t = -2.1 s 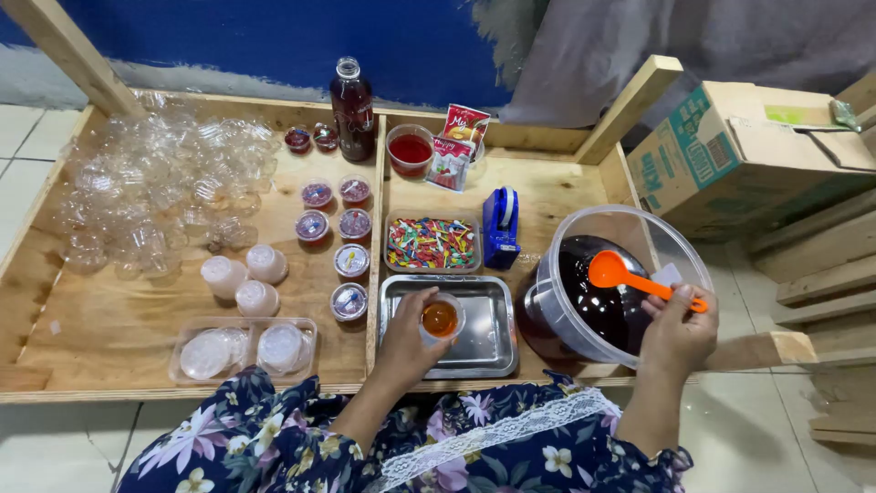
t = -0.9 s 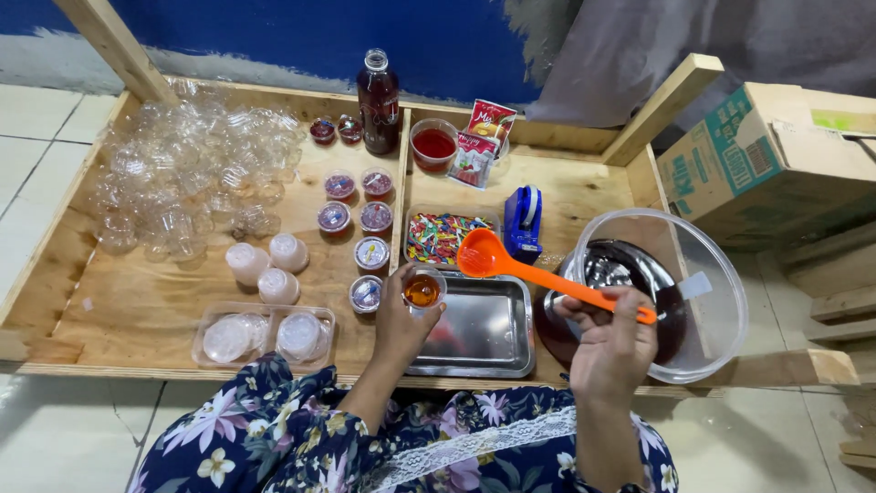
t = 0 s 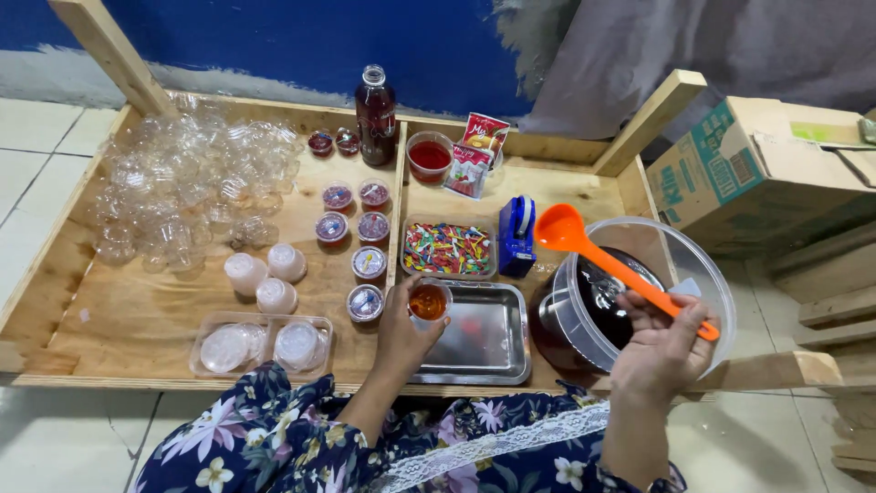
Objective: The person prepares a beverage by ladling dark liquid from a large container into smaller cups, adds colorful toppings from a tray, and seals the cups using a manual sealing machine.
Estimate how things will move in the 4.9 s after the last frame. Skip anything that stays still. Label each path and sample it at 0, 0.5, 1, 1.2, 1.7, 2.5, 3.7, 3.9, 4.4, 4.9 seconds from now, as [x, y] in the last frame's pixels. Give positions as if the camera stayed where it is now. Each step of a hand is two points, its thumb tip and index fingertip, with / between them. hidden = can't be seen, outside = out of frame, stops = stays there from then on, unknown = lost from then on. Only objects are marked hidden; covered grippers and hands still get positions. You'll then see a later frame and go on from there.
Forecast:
orange plastic ladle: [615, 267] [662, 296] [677, 298] [677, 287] [522, 285] [621, 269] [670, 285] [608, 280] [468, 300] [506, 307]
small clear plastic cup of red liquid: [428, 301] [453, 320] [448, 317] [439, 311] [419, 299] [433, 303] [445, 320] [436, 313] [423, 306] [428, 312]
left hand: [447, 319]/[418, 276] [466, 342]/[449, 293] [464, 339]/[444, 290] [457, 333]/[432, 284] [439, 317]/[409, 275] [450, 323]/[424, 277] [460, 342]/[439, 295] [451, 333]/[427, 288] [439, 324]/[414, 285] [440, 332]/[419, 287]
right hand: [700, 305]/[675, 300] [712, 303]/[701, 305] [756, 320]/[735, 321] [776, 324]/[745, 324] [597, 301]/[581, 303] [710, 309]/[686, 305] [767, 324]/[737, 324] [701, 308]/[673, 308] [511, 317]/[498, 317] [524, 282]/[529, 284]

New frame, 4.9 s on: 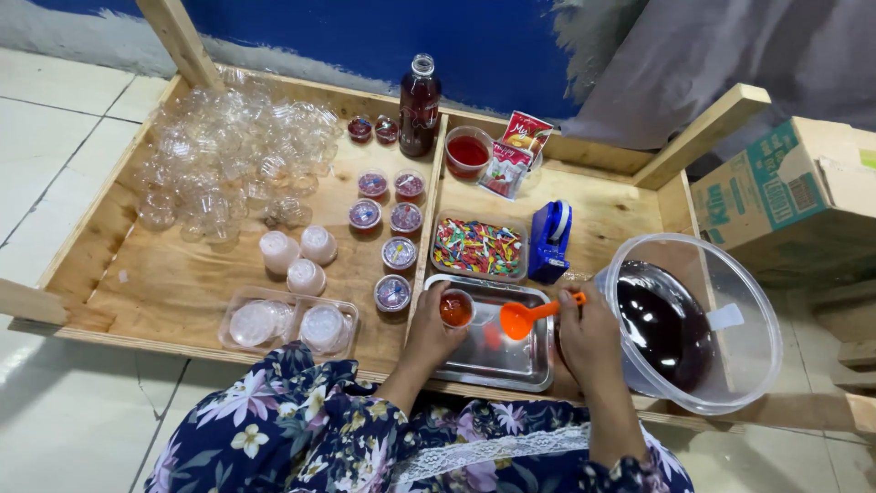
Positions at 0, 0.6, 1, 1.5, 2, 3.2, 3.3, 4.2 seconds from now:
orange plastic ladle: [539, 311] [509, 332] stops
small clear plastic cup of red liquid: [456, 308] [458, 322] [460, 322] [458, 323] [444, 325] [444, 325] [444, 325] [452, 325]
left hand: [466, 329]/[448, 282] [462, 343]/[456, 298] [468, 341]/[457, 303] [465, 350]/[447, 298] [388, 286]/[383, 268] [305, 301]/[302, 298] [306, 299]/[303, 296] [442, 328]/[431, 308]
right hand: [563, 288]/[566, 290] [539, 295]/[558, 274] [519, 296]/[531, 282] [487, 298]/[484, 289] [427, 282]/[423, 272] [339, 314]/[342, 300] [345, 316]/[351, 298] [481, 312]/[479, 302]

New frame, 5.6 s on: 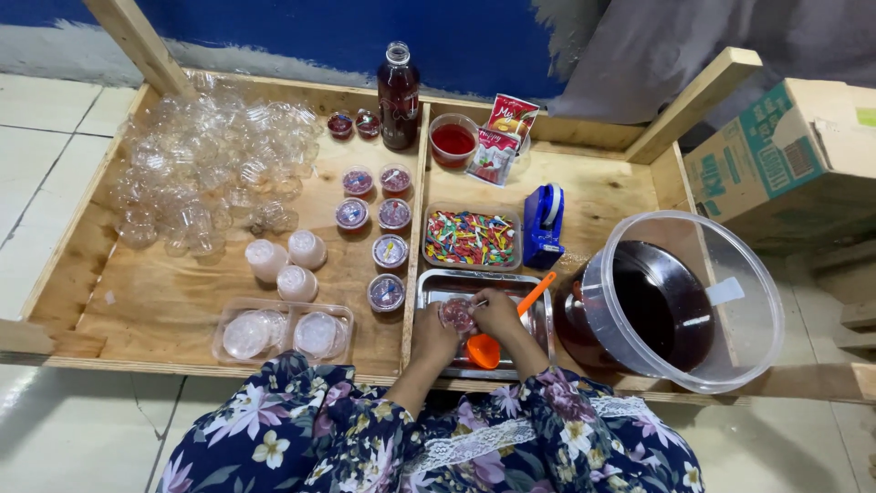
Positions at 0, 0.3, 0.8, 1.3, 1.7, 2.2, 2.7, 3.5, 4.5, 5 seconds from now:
small clear plastic cup of red liquid: [456, 318] [460, 307] [459, 301] [463, 310] [462, 310] [467, 315] [460, 302] [464, 301] [460, 298] [455, 302]
clear round plastic lid: [456, 314] [460, 303] [459, 296] [463, 306] [462, 306] [467, 310] [458, 298] [464, 297] [460, 294] [455, 298]
left hand: [458, 324]/[452, 307] [467, 317]/[449, 297] [467, 308]/[447, 293] [466, 313]/[458, 296] [463, 315]/[457, 296] [462, 318]/[441, 289] [462, 301]/[438, 284] [474, 310]/[453, 294] [466, 303]/[447, 290] [455, 302]/[454, 290]
right hand: [463, 314]/[466, 307] [473, 309]/[472, 301] [473, 306]/[474, 297] [460, 293]/[462, 285] [455, 299]/[454, 285] [459, 303]/[454, 290] [461, 289]/[461, 277] [467, 290]/[461, 277] [465, 290]/[461, 275] [460, 294]/[456, 278]

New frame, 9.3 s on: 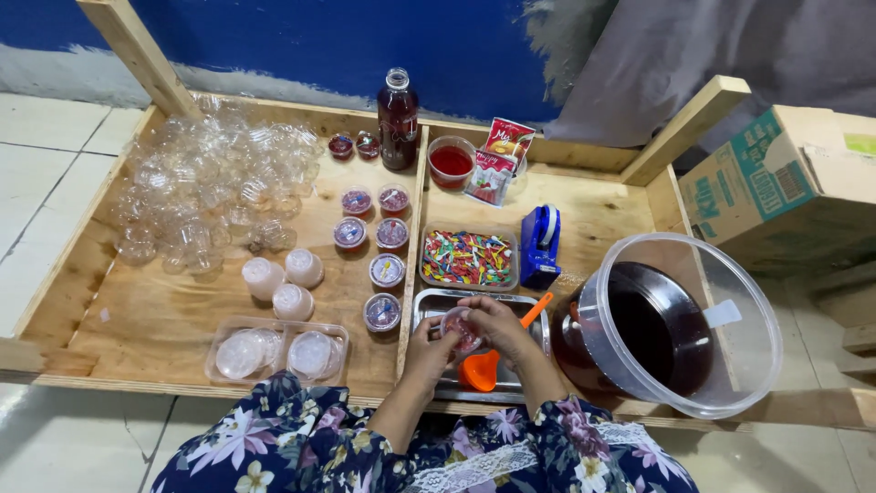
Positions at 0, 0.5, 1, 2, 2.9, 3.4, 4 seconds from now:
tiny plastic spoon: hidden hidden hidden hidden [485, 255] [467, 272] [460, 312]
left hand: [463, 331]/[451, 320] [458, 330]/[448, 324] [454, 349]/[444, 327] [466, 274]/[463, 265] [464, 271]/[462, 261] [468, 277]/[469, 273] [458, 318]/[459, 309]
right hand: [463, 316]/[459, 305] [462, 316]/[459, 309] [459, 329]/[458, 319] [489, 272]/[488, 268] [485, 256]/[486, 250] [474, 266]/[475, 261] [466, 309]/[467, 305]

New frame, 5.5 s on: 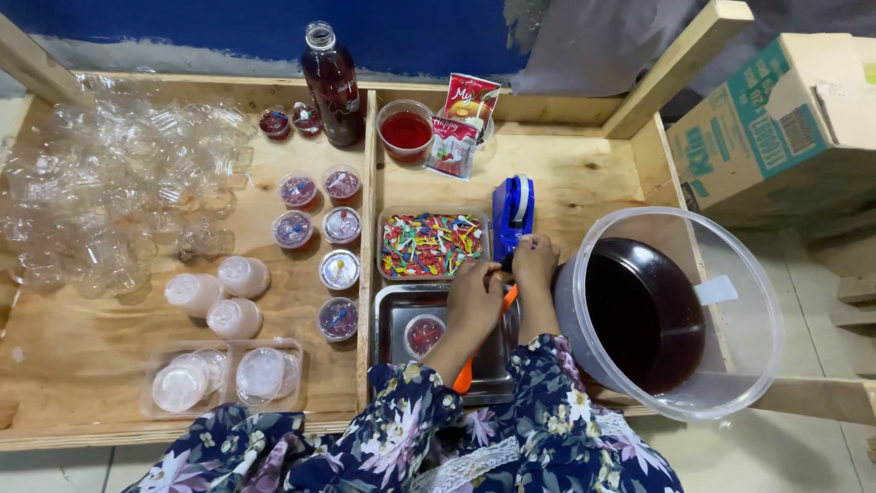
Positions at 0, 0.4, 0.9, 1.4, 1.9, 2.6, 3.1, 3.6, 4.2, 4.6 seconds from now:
left hand: [497, 276]/[498, 267] [499, 280]/[499, 269] [498, 269]/[503, 265] [509, 257]/[517, 267] [495, 265]/[497, 267] [425, 337]/[425, 332] [417, 353]/[418, 349] [414, 358]/[403, 338] [428, 347]/[404, 326] [432, 345]/[420, 331]
right hand: [525, 235]/[527, 236] [525, 238]/[525, 239] [522, 259]/[528, 264] [520, 263]/[519, 270] [512, 269]/[513, 271] [416, 334]/[417, 332] [414, 341]/[416, 335] [431, 333]/[431, 328] stops

